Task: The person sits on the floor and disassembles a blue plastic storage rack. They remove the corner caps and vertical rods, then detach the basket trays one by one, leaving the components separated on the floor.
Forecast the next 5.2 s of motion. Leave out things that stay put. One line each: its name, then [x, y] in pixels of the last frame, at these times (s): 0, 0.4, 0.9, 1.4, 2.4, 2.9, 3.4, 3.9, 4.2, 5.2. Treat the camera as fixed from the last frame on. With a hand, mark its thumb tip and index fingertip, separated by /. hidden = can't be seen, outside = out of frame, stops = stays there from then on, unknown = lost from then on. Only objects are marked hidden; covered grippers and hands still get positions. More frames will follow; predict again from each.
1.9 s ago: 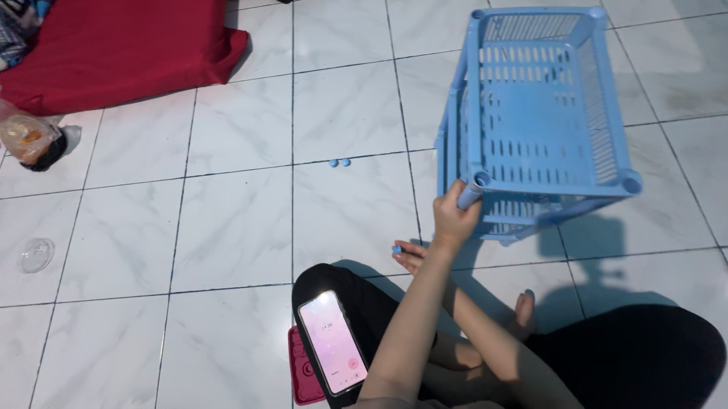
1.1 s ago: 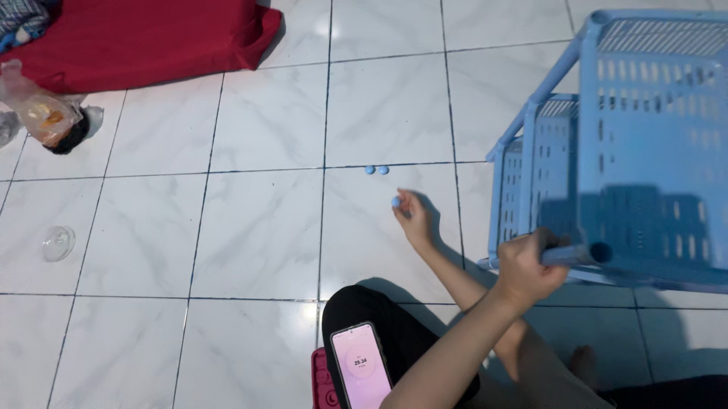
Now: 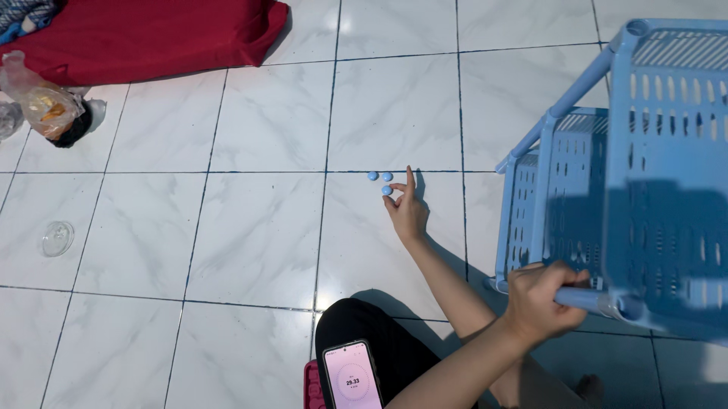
blue plastic three-tier storage rack: [631, 182] [664, 182] [693, 196] [657, 192] [663, 205] [692, 201] [669, 202] [630, 198] [628, 199] [609, 205]
left hand: [584, 281]/[571, 289] [581, 276]/[562, 285] [579, 274]/[567, 274] [555, 268]/[541, 272] [547, 272]/[526, 228] [654, 333]/[551, 268] [631, 327]/[547, 267] [542, 292]/[497, 244] [525, 277]/[488, 232] [495, 258]/[487, 229]
right hand: [386, 199]/[413, 168] [396, 226]/[417, 196] [430, 297]/[426, 286] [544, 317]/[581, 296] [641, 330]/[657, 306] [575, 342]/[619, 315] [546, 353]/[585, 317] [576, 337]/[626, 301] [669, 318]/outside outside

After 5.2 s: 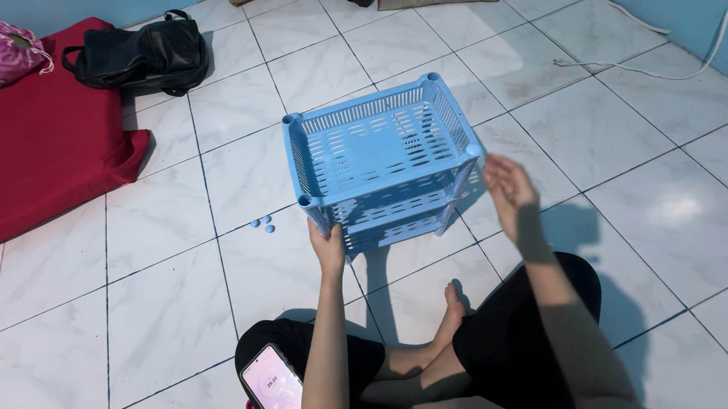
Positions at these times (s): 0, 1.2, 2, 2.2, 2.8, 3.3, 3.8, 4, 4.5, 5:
blue plastic three-tier storage rack: [384, 165] [389, 164] [389, 165] [389, 164] [402, 160] [423, 152] [391, 161] [379, 163] [376, 163] [387, 158]
small round blue corner cap: [473, 149] [476, 152] [480, 149] [480, 144] [403, 292] [309, 281] [268, 236] [263, 224] [257, 231] [257, 231]
left hand: [336, 224]/[325, 208] [339, 225]/[331, 209] [339, 224]/[331, 209] [339, 224]/[330, 208] [345, 227]/[317, 199] [371, 227]/[336, 195] [374, 229]/[342, 192] [372, 224]/[340, 188] [375, 220]/[347, 187] [371, 224]/[342, 189]
right hand: [484, 179]/[491, 157] [490, 157]/[470, 147] [512, 148]/[473, 144] [497, 152]/[474, 140] [409, 294]/[399, 288] [308, 285]/[308, 274] [270, 240]/[263, 221] [266, 228]/[262, 206] [268, 229]/[263, 205] [288, 266]/[289, 236]

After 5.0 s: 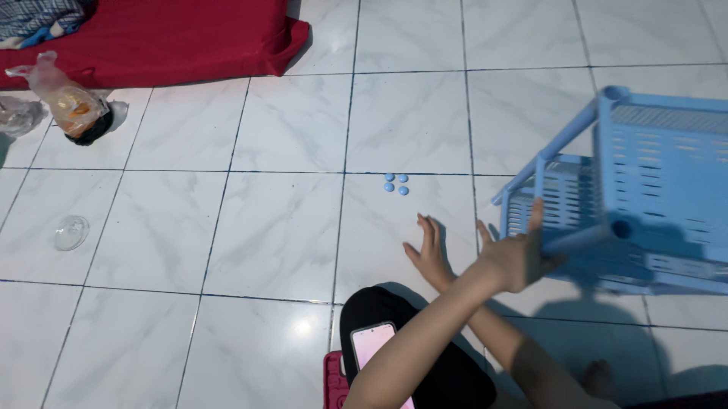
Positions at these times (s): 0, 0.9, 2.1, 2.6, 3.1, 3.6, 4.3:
blue plastic three-tier storage rack: [631, 193] [659, 214] [694, 220] [712, 226] [706, 221] [703, 222] [709, 223]
left hand: [562, 261]/[529, 199] [529, 260]/[503, 208] [563, 237]/[544, 221] [581, 230]/[562, 234] [568, 223]/[563, 225] [566, 232]/[561, 235] [560, 222]/[559, 227]
right hand: [405, 245]/[421, 216] [491, 352]/[484, 332] [646, 308]/[669, 287] [608, 244]/[601, 231] [616, 243]/[602, 236] stops

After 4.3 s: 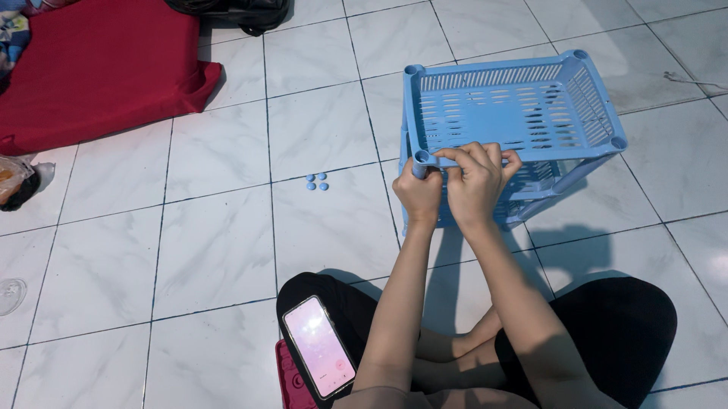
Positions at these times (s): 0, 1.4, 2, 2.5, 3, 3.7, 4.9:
blue plastic three-tier storage rack: [507, 136] [502, 205] [497, 206] [505, 207] [506, 206] [502, 208] [502, 212]
left hand: [428, 164]/[427, 168] [427, 162]/[432, 177] [421, 163]/[427, 174] [424, 165]/[423, 178] [439, 160]/[423, 174] [439, 181]/[416, 191] [430, 176]/[430, 188]
right hand: [454, 162]/[437, 158] [438, 154]/[434, 128] [400, 139]/[436, 142] [402, 137]/[427, 140] [400, 137]/[430, 145] [421, 135]/[433, 147] [415, 152]/[439, 154]

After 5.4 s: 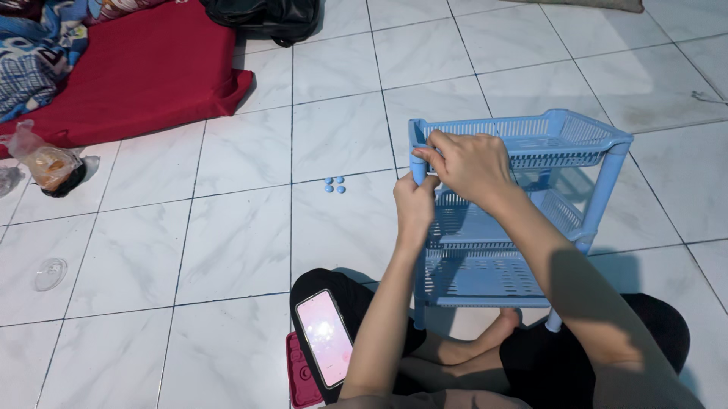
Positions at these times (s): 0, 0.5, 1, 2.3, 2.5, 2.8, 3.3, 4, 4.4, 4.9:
blue plastic three-tier storage rack: [508, 216] [509, 214] [508, 214] [503, 216] [499, 212] [502, 178] [526, 180] [496, 184] [516, 195] [502, 195]
left hand: [433, 176]/[435, 186] [432, 172]/[431, 178] [433, 174]/[434, 183] [431, 179]/[430, 188] [438, 185]/[437, 195] [493, 197]/[478, 196] [446, 184]/[435, 187] [475, 187]/[475, 195] [484, 190]/[493, 212] [466, 179]/[490, 212]
right hand: [416, 155]/[439, 157] [419, 149]/[438, 155] [419, 146]/[435, 153] [431, 160]/[430, 155] [454, 171]/[440, 154] [483, 184]/[486, 161] [553, 205]/[563, 199] [552, 170]/[562, 148] [489, 148]/[516, 174] [474, 139]/[500, 160]

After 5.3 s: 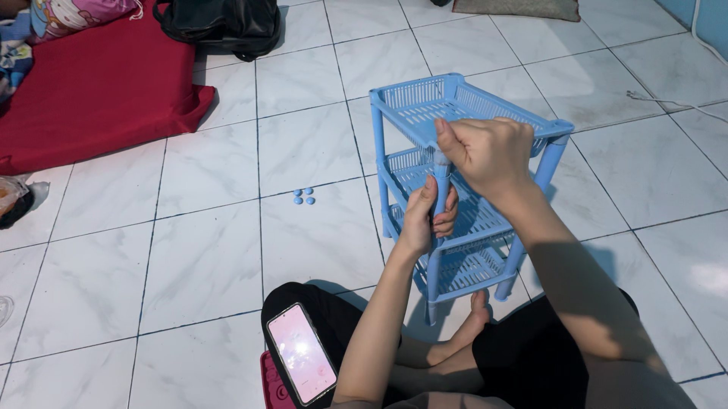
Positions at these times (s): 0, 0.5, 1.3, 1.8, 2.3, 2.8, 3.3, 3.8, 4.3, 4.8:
blue plastic three-tier storage rack: [464, 191] [469, 191] [442, 163] [464, 149] [477, 172] [452, 178] [454, 168] [462, 188] [470, 190] [468, 190]
left hand: [424, 176]/[447, 208] [435, 180]/[451, 198] [401, 127]/[384, 104] [498, 205]/[483, 184] [462, 197]/[458, 193] [394, 179]/[405, 185] [401, 177]/[407, 173] [417, 229]/[424, 231] [403, 261]/[402, 260] [380, 232]/[392, 231]
right hand: [435, 123]/[457, 150] [441, 116]/[461, 145] [492, 152]/[495, 145] [508, 135]/[509, 139] [468, 140]/[459, 130] [445, 216]/[463, 189] [479, 243]/[475, 226] [508, 239]/[507, 225] [513, 243]/[509, 217] [407, 249]/[414, 232]

